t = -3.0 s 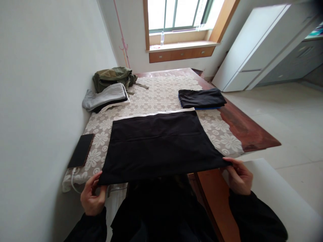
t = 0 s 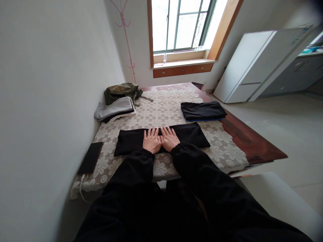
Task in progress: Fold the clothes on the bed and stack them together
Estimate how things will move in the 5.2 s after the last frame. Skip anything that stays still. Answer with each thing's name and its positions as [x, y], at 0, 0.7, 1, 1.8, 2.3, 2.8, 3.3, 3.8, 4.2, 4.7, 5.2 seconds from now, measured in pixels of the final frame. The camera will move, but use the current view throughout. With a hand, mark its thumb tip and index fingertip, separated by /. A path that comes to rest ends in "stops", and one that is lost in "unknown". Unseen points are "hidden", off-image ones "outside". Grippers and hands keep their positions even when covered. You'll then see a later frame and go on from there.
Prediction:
left hand: [159, 137]/[159, 129] [158, 137]/[159, 128] [158, 136]/[158, 128] [158, 135]/[157, 128] [156, 134]/[152, 127] [149, 134]/[144, 127] [139, 134]/[135, 128] [134, 134]/[129, 129] [134, 135]/[130, 129] [132, 143]/[129, 135] [158, 139]/[158, 130]
right hand: [161, 137]/[161, 129] [161, 136]/[160, 128] [160, 135]/[160, 127] [160, 134]/[160, 127] [161, 134]/[161, 127] [175, 131]/[175, 124] [183, 130]/[183, 124] [185, 132]/[183, 125] [185, 132]/[185, 125] [190, 139]/[188, 130] [161, 139]/[159, 131]

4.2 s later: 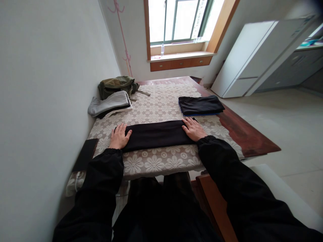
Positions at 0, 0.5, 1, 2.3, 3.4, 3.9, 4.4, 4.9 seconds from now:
left hand: [130, 131]/[126, 125] [129, 139]/[126, 130] [155, 134]/[155, 126] [135, 132]/[133, 125] [132, 137]/[130, 129] [134, 143]/[133, 135] [157, 131]/[157, 123] [157, 132]/[155, 124]
right hand: [183, 127]/[183, 120] [187, 134]/[185, 125] [159, 134]/[156, 126] [183, 126]/[183, 120] [184, 128]/[184, 120] [184, 136]/[185, 126] [158, 130]/[157, 122] [159, 132]/[158, 123]

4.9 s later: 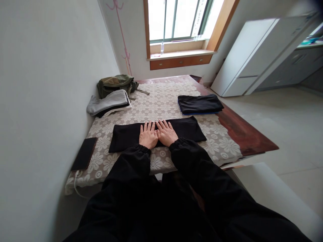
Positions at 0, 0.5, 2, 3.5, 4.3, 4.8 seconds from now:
left hand: [156, 132]/[154, 123] [156, 137]/[155, 127] [152, 145]/[151, 129] [156, 130]/[156, 121] [146, 130]/[142, 122] [134, 133]/[131, 125]
right hand: [158, 131]/[157, 122] [156, 141]/[155, 128] [169, 144]/[167, 128] [156, 130]/[153, 122] [164, 128]/[165, 120] [181, 128]/[180, 120]

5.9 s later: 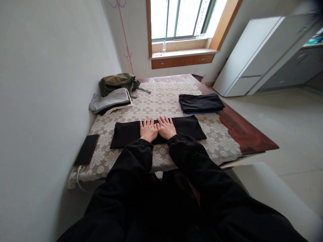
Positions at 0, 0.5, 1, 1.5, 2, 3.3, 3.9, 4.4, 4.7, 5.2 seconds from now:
left hand: [155, 125]/[153, 119] [155, 126]/[153, 118] [156, 131]/[156, 122] [149, 132]/[149, 123] [137, 132]/[137, 124] [143, 129]/[140, 121] [126, 129]/[121, 123] [105, 125]/[111, 124] [108, 125]/[108, 125] [117, 125]/[116, 128]
right hand: [157, 125]/[157, 118] [157, 127]/[157, 119] [158, 130]/[156, 122] [164, 130]/[164, 121] [176, 128]/[175, 119] [169, 127]/[168, 119] [183, 126]/[183, 118] stops

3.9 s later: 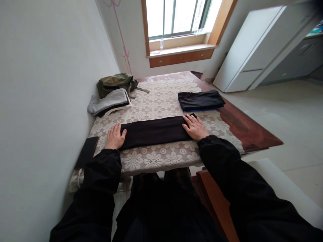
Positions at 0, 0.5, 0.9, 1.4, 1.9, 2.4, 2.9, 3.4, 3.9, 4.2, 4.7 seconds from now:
black garment with white trim: [157, 132] [157, 132] [157, 132] [157, 132] [157, 132] [156, 133] [155, 132] [156, 132] [155, 131] [142, 133] [155, 129]
left hand: [125, 131]/[120, 124] [104, 128]/[111, 126] [107, 127]/[107, 127] [116, 127]/[115, 130] unknown
right hand: [183, 125]/[183, 117] [183, 125]/[184, 117] [183, 125]/[184, 117] [183, 125]/[183, 118] [184, 126]/[183, 118] [183, 125]/[183, 118] [183, 126]/[183, 118] [184, 126]/[183, 119] [188, 124]/[184, 121] [197, 120]/[194, 120] [192, 122]/[190, 123]

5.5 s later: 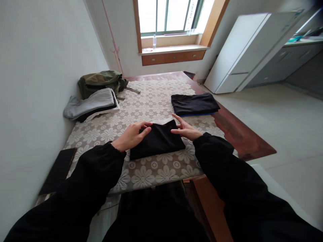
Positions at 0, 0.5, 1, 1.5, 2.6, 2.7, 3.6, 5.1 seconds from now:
left hand: [152, 129]/[154, 127] [153, 141]/[158, 131] [153, 144]/[157, 132] [151, 144]/[156, 133] [141, 133]/[138, 121] [138, 131]/[134, 120] [136, 132]/[138, 125] [148, 142]/[148, 127]
right hand: [171, 131]/[170, 116] [170, 133]/[166, 127] [170, 133]/[167, 128] [171, 133]/[168, 127] [166, 129]/[166, 125] [157, 130]/[155, 126] [134, 156]/[130, 158] [152, 138]/[148, 124]

